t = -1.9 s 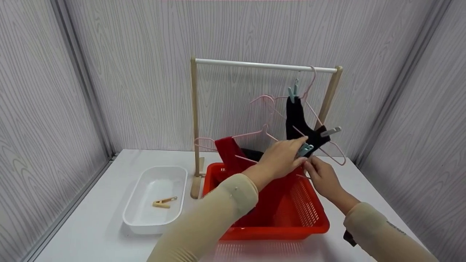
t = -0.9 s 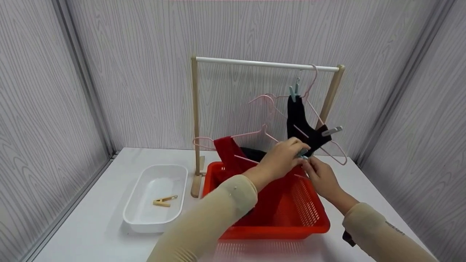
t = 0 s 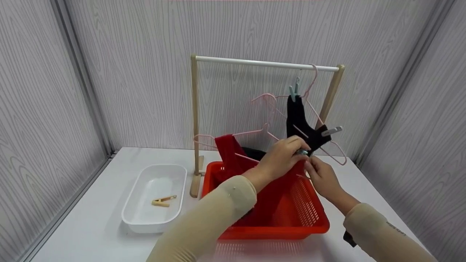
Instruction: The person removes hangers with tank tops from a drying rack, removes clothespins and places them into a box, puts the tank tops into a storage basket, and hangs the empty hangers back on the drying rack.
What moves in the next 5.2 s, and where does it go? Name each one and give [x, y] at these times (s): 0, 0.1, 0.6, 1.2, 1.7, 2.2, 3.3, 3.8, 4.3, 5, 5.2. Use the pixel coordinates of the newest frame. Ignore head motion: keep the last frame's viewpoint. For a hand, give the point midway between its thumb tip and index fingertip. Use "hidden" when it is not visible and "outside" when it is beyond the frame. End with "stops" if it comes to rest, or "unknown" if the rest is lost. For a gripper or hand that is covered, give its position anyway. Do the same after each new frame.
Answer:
teal clothespin: [302, 152] [303, 151] [301, 150] [283, 152] [254, 153] [220, 152] [177, 169] [169, 180] [166, 188] [163, 193] [163, 193]
red tank top: [266, 196] [266, 196] [263, 195] [260, 193] stops
left hand: [304, 150] [305, 149] [304, 146] [286, 149] [257, 149] [224, 147] [181, 164] [172, 176] [166, 184] [162, 190] [162, 189]

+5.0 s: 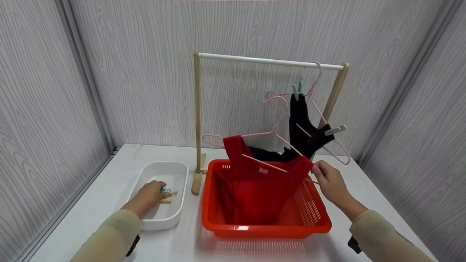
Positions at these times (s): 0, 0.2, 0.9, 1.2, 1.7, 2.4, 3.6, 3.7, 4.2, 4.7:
red tank top: [258, 190] [259, 190] [259, 190] [259, 189] [258, 190] [257, 190] [256, 191] [257, 191] [254, 189] [248, 185]
left hand: [164, 187] [164, 186] [169, 175] [173, 162] [180, 144] [211, 131] [227, 142] [226, 143] [219, 137] [207, 132]

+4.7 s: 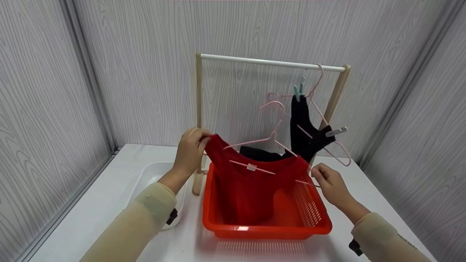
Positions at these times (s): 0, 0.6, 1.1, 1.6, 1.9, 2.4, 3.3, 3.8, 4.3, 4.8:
red tank top: [249, 186] [246, 185] [248, 186] [253, 189] [255, 192] stops
left hand: [209, 133] [195, 137] [194, 145] [202, 157] [210, 164] [223, 174] [226, 161] [219, 139] [219, 140] [219, 145]

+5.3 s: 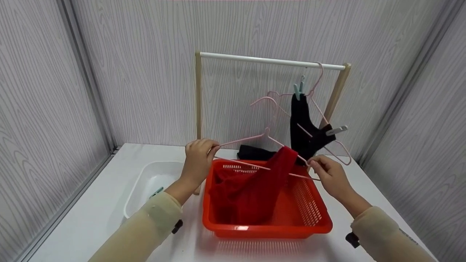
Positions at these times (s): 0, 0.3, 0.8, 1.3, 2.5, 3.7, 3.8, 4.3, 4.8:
red tank top: [256, 192] [255, 192] [255, 192] [255, 193] [259, 194] [265, 194] [265, 194] [266, 195] [262, 197]
pink wire hanger: [266, 135] [264, 134] [263, 135] [262, 135] [256, 136] [246, 132] [245, 131] [242, 128] [243, 128]
left hand: [218, 143] [216, 143] [215, 144] [216, 146] [211, 148] [201, 145] stops
right hand: [306, 160] [304, 154] [299, 142] [285, 140] [294, 142] [311, 145] [311, 145] [313, 152] [300, 163]

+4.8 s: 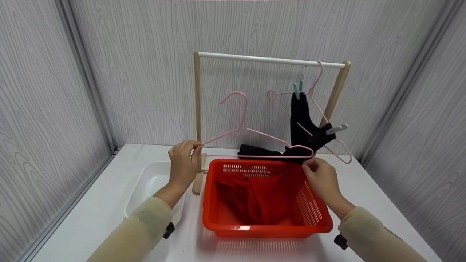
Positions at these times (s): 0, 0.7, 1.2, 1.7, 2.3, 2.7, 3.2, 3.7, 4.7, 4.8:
pink wire hanger: [242, 127] [247, 130] [248, 131] [249, 134] [250, 135] [252, 135] [255, 133] [260, 130] [264, 127] [264, 126]
left hand: [199, 143] [203, 144] [204, 144] [205, 146] [207, 148] [208, 148] [211, 147] [209, 147] [211, 176] [211, 177]
right hand: [300, 162] [285, 176] [288, 172] [297, 157] [295, 152] [295, 155] [299, 153] [303, 152] [307, 150] [308, 149]

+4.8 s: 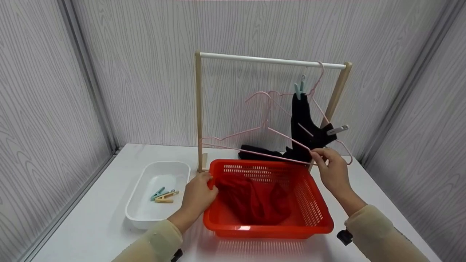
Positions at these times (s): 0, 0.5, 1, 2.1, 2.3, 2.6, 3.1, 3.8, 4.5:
pink wire hanger: [265, 127] [268, 118] [265, 100] [238, 75] [234, 75] [224, 80] [213, 88] stops
right hand: [308, 150] [310, 144] [307, 128] [277, 103] [270, 104] [261, 108] [247, 117] [246, 125] [250, 131]

